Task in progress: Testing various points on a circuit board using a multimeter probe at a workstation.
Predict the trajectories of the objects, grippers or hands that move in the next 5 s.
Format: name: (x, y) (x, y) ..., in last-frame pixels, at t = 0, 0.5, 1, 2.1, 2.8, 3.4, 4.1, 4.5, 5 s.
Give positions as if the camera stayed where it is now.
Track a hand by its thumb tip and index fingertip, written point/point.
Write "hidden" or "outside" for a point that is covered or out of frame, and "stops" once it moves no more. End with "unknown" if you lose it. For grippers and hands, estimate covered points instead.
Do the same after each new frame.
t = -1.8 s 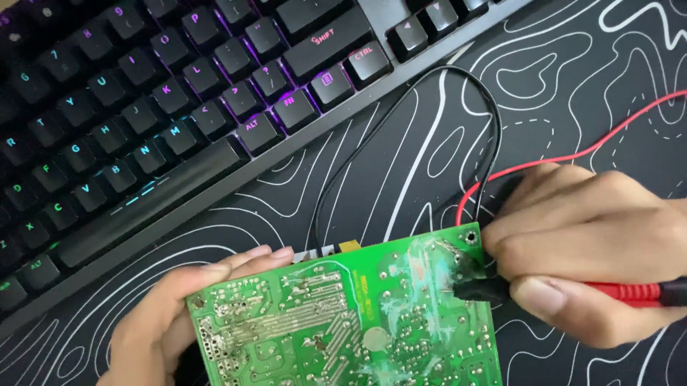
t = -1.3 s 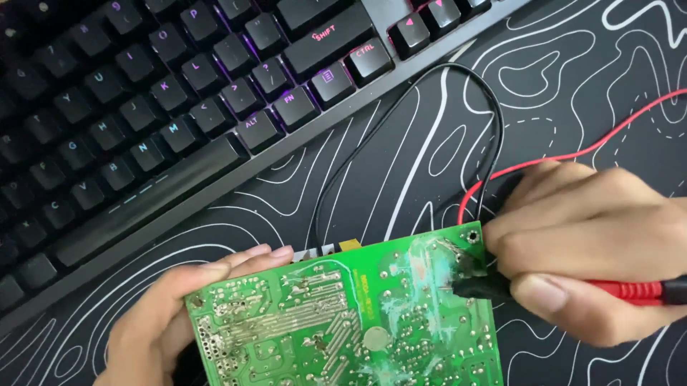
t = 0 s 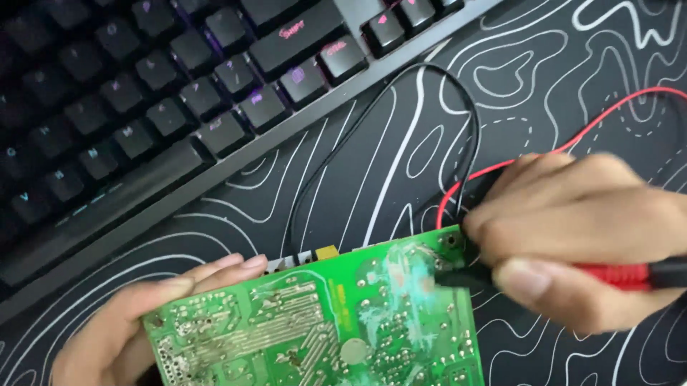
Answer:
green circuit board: (318, 325) (334, 326) (335, 330) (331, 331) (334, 332) (335, 332) (335, 328) (334, 329) (330, 330)
red and black multimeter probe: (585, 273) (584, 287) (583, 294) (590, 272) (584, 337) (583, 336) (584, 339) (585, 343) (580, 329)
left hand: (148, 385)/(209, 276) (202, 377)/(264, 275) outside/(269, 277) outside/(204, 284) outside/(220, 277) outside/(227, 271) (202, 307)/(269, 279) (196, 307)/(258, 285) (190, 333)/(246, 283)
right hand: (504, 268)/(561, 288) (508, 268)/(566, 285) (507, 278)/(562, 283) (513, 273)/(556, 287) (512, 305)/(522, 301) (509, 306)/(518, 299) (512, 313)/(520, 303) (510, 315)/(514, 302) (508, 305)/(514, 296)

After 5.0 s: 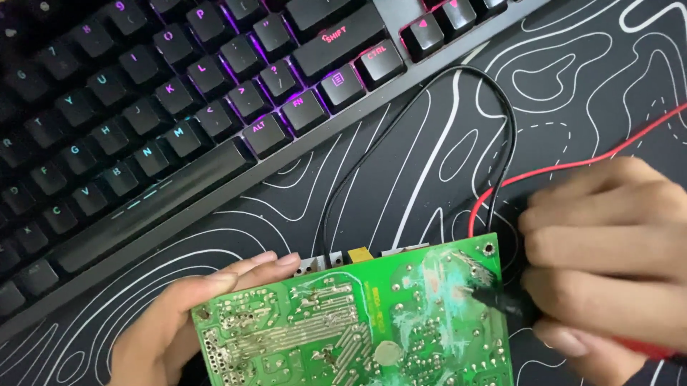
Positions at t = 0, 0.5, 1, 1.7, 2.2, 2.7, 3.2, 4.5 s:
red and black multimeter probe: (623, 343) (627, 360) (626, 334) (628, 354) (628, 342) (642, 342) (641, 308) (639, 319)
left hand: (223, 322)/(275, 277) (231, 277)/(294, 271) (228, 283)/(292, 276) (200, 379)/(251, 278) (221, 319)/(283, 276) outside/(245, 289) (243, 382)/(299, 283) outside/(272, 266)
right hand: (546, 314)/(549, 305) (547, 325)/(555, 314) (549, 311)/(557, 311) (545, 315)/(558, 314) (549, 318)/(557, 314) (562, 316)/(575, 326) (559, 290)/(591, 308) (565, 298)/(585, 310)

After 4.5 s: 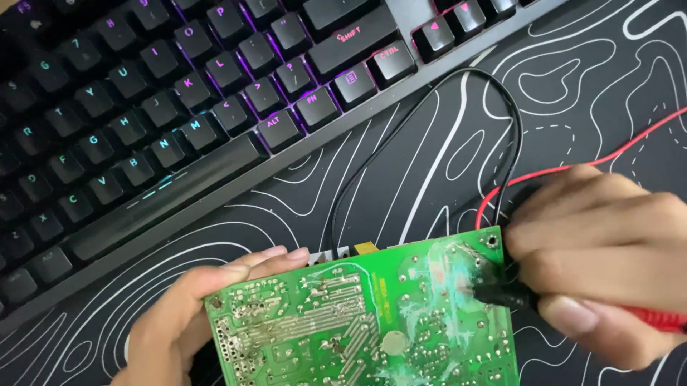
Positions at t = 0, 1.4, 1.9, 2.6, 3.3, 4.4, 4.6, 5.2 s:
red and black multimeter probe: (631, 312) (639, 307) (638, 310) (642, 300) (641, 289) (639, 285) (643, 282) (635, 285)
left hand: outside/(273, 261) (243, 342)/(293, 277) (224, 300)/(287, 273) outside/(247, 274) (209, 385)/(265, 275) outside/(247, 268) (232, 299)/(290, 278) outside/(244, 269)
right hand: (560, 291)/(580, 305) (564, 288)/(590, 306) (563, 292)/(587, 310) (565, 282)/(599, 298) (558, 270)/(600, 288) (556, 259)/(597, 285) (554, 263)/(600, 284) (552, 263)/(600, 284)

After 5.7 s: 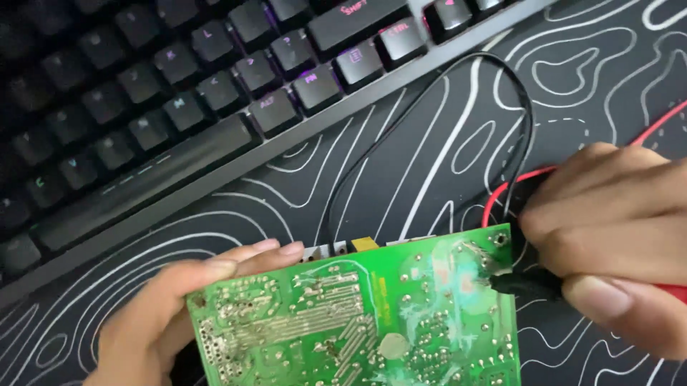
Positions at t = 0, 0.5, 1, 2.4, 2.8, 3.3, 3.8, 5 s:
red and black multimeter probe: (659, 291) (658, 294) (658, 299) (643, 306) (648, 310) (654, 302) (653, 326) (653, 320)
left hand: outside/(253, 267) outside/(288, 286) outside/(286, 263) outside/(295, 263) outside/(273, 258) outside/(262, 263) outside/(239, 264) (182, 359)/(234, 267)
right hand: (567, 272)/(603, 296) (565, 269)/(604, 292) (574, 278)/(592, 296) (569, 302)/(561, 307) (570, 301)/(564, 308) (579, 295)/(576, 304) (580, 301)/(579, 311) (579, 288)/(583, 306)

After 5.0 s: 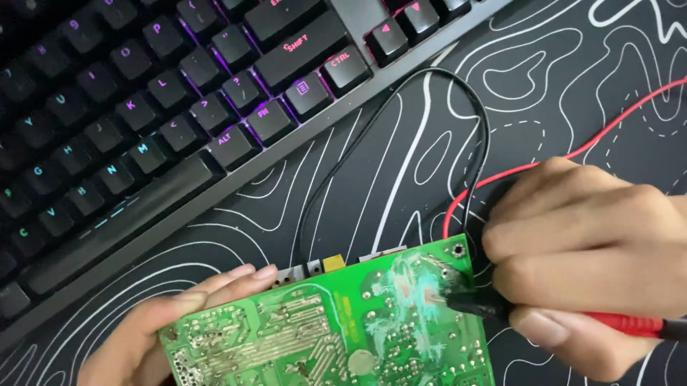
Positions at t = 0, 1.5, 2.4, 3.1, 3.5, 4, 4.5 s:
green circuit board: (330, 333) (332, 334) (343, 334) (340, 332) (342, 330) (346, 331) (339, 334)
red and black multimeter probe: (596, 318) (594, 313) (587, 315) (594, 313) (592, 318) (599, 309) (589, 288)
left hand: outside/(216, 294) outside/(210, 296) (214, 365)/(262, 289) (199, 367)/(245, 292) (238, 356)/(281, 295) outside/(257, 280) outside/(220, 285)
right hand: (521, 294)/(542, 307) (523, 301)/(540, 310) (520, 304)/(534, 304) (518, 302)/(529, 308) (518, 302)/(530, 305) (518, 301)/(531, 303) (518, 283)/(556, 294)

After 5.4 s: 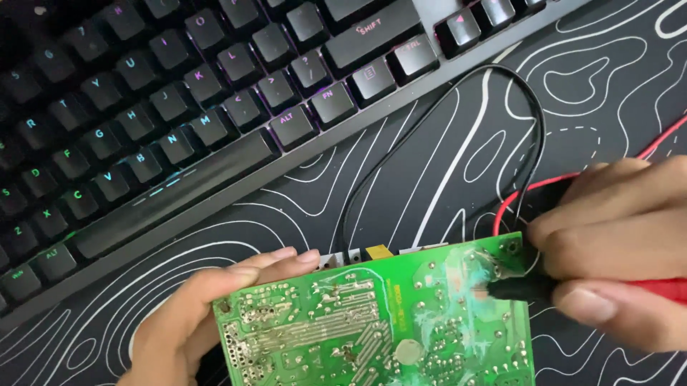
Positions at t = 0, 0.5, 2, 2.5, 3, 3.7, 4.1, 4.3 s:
red and black multimeter probe: (638, 286) (632, 289) hidden hidden (639, 283) (624, 281) stops
left hand: outside/(259, 269) outside/(262, 266) outside/(302, 271) outside/(264, 254) outside/(278, 260) outside/(271, 266) outside/(301, 263) outside/(311, 262)
right hand: (555, 279)/(599, 292) (562, 275)/(619, 284) unknown

